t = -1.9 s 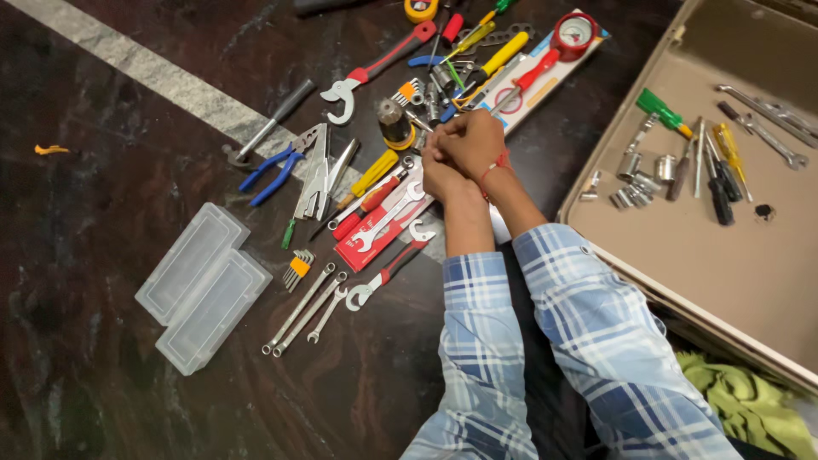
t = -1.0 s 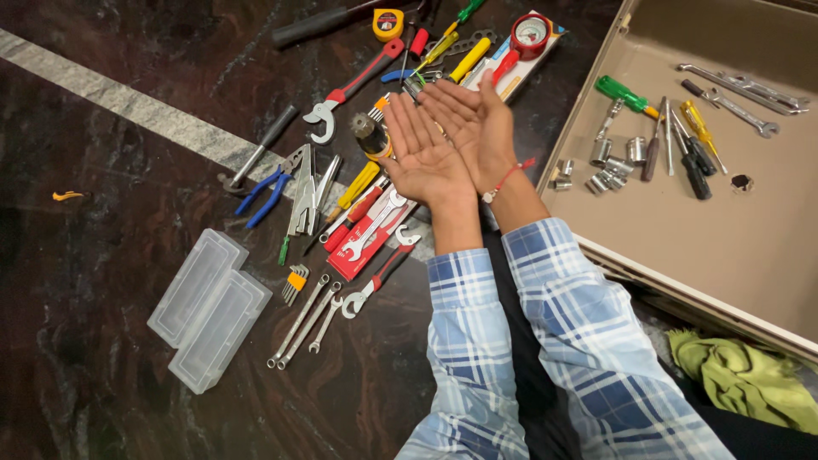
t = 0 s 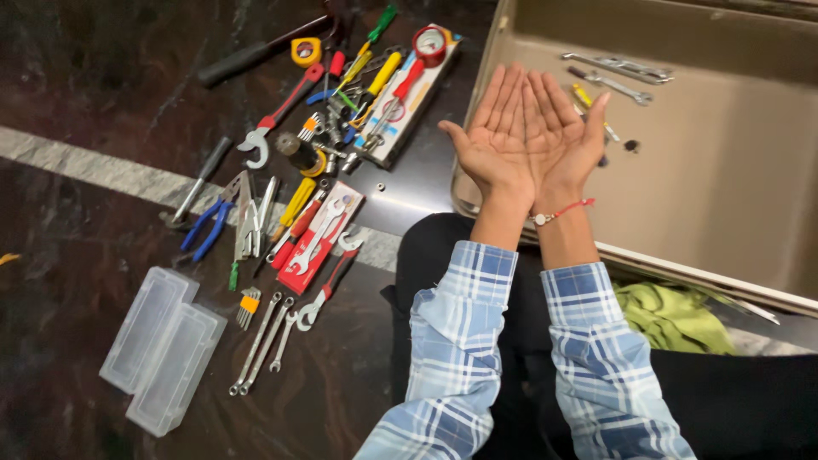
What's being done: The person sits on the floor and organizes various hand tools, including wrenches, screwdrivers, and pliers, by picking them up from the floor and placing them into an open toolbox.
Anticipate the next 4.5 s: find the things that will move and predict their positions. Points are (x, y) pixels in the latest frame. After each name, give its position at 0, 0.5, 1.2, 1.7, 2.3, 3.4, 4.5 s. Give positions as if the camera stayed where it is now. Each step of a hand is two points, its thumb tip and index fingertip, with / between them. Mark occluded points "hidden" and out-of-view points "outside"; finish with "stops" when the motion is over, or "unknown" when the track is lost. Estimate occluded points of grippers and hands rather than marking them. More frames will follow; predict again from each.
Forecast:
black-handled screwdriver: (591, 133) (591, 133) (591, 133) (591, 133) (591, 133) (590, 135) (590, 115)
left hand: (431, 117)/(502, 70) (525, 140)/(569, 126) (547, 126)/(570, 131) (551, 97)/(570, 104) (546, 84)/(563, 92) (552, 75)/(564, 85) (527, 119)/(526, 99)
right hand: (611, 96)/(543, 77) (641, 155)/(585, 146) (640, 169)/(594, 160) (651, 159)/(624, 159) (660, 160)/(616, 156) (655, 160)/(614, 156) (640, 133)/(648, 116)

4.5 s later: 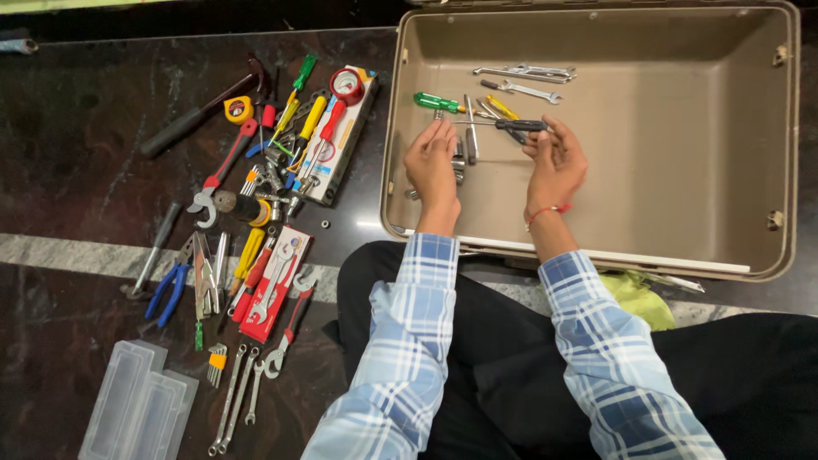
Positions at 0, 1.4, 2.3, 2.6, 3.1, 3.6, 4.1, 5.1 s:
black-handled screwdriver: (504, 124) (340, 144) (302, 159) hidden hidden hidden hidden hidden
left hand: (440, 136)/(439, 119) (275, 193)/(285, 179) (274, 210)/(281, 201) (259, 165)/(279, 139) (471, 153)/(469, 160) (459, 170)/(445, 177) (444, 164)/(441, 174) (437, 157)/(436, 162)
right hand: (542, 133)/(546, 117) (368, 133)/(364, 124) (303, 145)/(299, 133) (344, 121)/(342, 115) (483, 191)/(478, 188) (462, 183)/(462, 174) (462, 184)/(458, 169) (464, 180)/(464, 163)

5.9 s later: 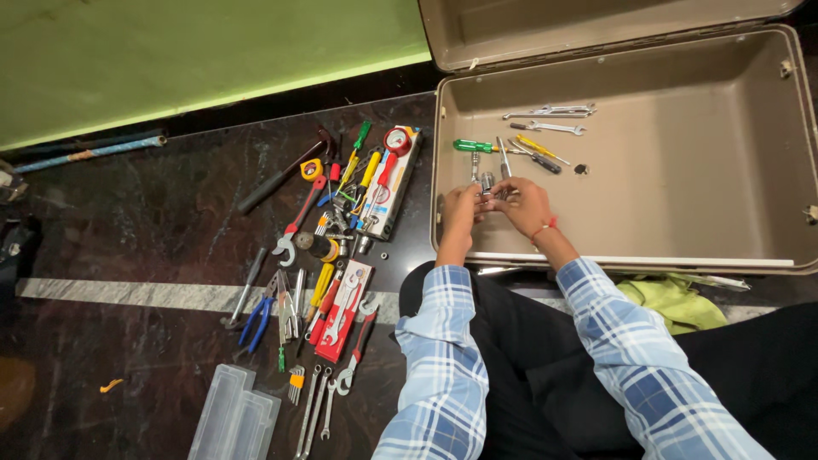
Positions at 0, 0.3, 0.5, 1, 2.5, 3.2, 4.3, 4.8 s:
left hand: (476, 187)/(480, 191) (482, 188)/(487, 187) (488, 191)/(487, 183) (495, 190)/(495, 198) (351, 231)/(355, 222) (359, 202)/(355, 190) (488, 210)/(485, 208) (486, 206)/(483, 204)
right hand: (493, 204)/(494, 191) (496, 199)/(496, 181) (502, 193)/(498, 178) (504, 191)/(499, 185) (347, 227)/(349, 224) (371, 197)/(365, 192) (483, 210)/(483, 206) (484, 208)/(482, 199)

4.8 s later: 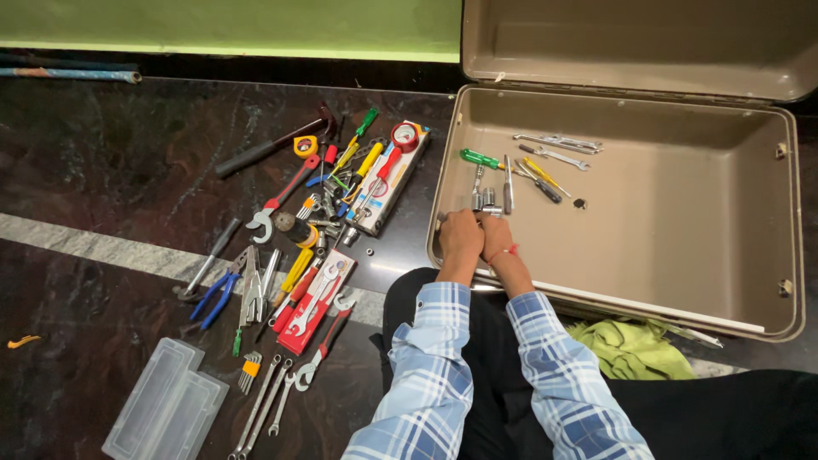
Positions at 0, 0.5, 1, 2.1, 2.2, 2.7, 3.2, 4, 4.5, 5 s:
chrome socket: hidden hidden hidden hidden hidden hidden hidden (470, 197) (405, 175) (324, 206)
left hand: (474, 223)/(471, 222) (473, 220)/(465, 223) (477, 226)/(466, 226) (468, 229)/(463, 225) (467, 229)/(463, 225) (474, 231)/(459, 220) (474, 225)/(455, 210) (467, 193)/(457, 196) (410, 172)/(408, 185) (329, 212)/(337, 217)
right hand: (470, 225)/(470, 216) (467, 220)/(467, 216) (477, 222)/(473, 220) (478, 225)/(474, 223) (476, 225)/(474, 223) (481, 224)/(473, 222) (480, 219)/(482, 221) (477, 200)/(477, 197) (421, 177)/(424, 172) (337, 202)/(336, 200)

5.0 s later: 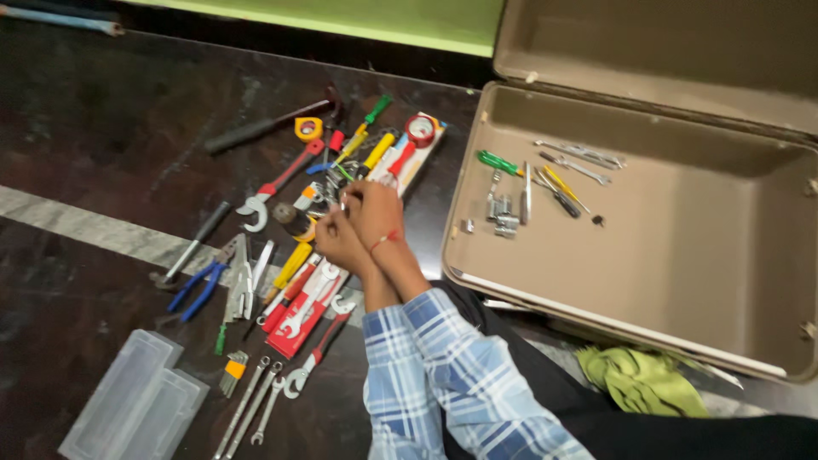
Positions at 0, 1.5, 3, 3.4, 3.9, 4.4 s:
long steel ring wrench: (575, 155) (575, 155) (584, 140) (584, 140) (597, 147) (598, 154)
small open-ended steel wrench: (584, 171) (584, 171) (584, 171) (582, 161) (567, 178) (567, 178)
left hand: (336, 206)/(343, 212) (548, 212)/(536, 207) (556, 138)/(541, 129) (546, 130)/(537, 126) (543, 141)/(535, 136) (564, 150)/(550, 143)
right hand: (348, 198)/(347, 195) (558, 222)/(553, 214) (615, 170)/(623, 149) (614, 171)/(620, 150) (630, 176)/(643, 158) (627, 180)/(640, 162)

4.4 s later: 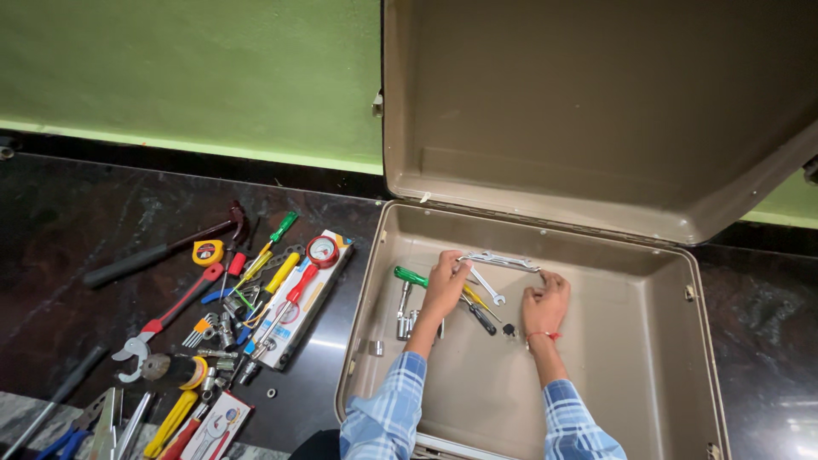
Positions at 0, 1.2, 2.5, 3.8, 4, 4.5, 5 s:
long steel ring wrench: (501, 264) (491, 281) (484, 393) (256, 393) (234, 384) (215, 373) (195, 371)
left hand: (468, 263)/(458, 253) (452, 268)/(439, 253) (426, 372)/(430, 388) (270, 382)/(281, 360) (266, 366)/(278, 347) (246, 362)/(249, 351) (187, 373)/(206, 347)
right hand: (532, 286)/(541, 269) (524, 288)/(528, 280) (550, 381)/(542, 389) (309, 412)/(311, 405) (272, 404)/(276, 395) (247, 386)/(254, 379) (228, 371)/(237, 366)

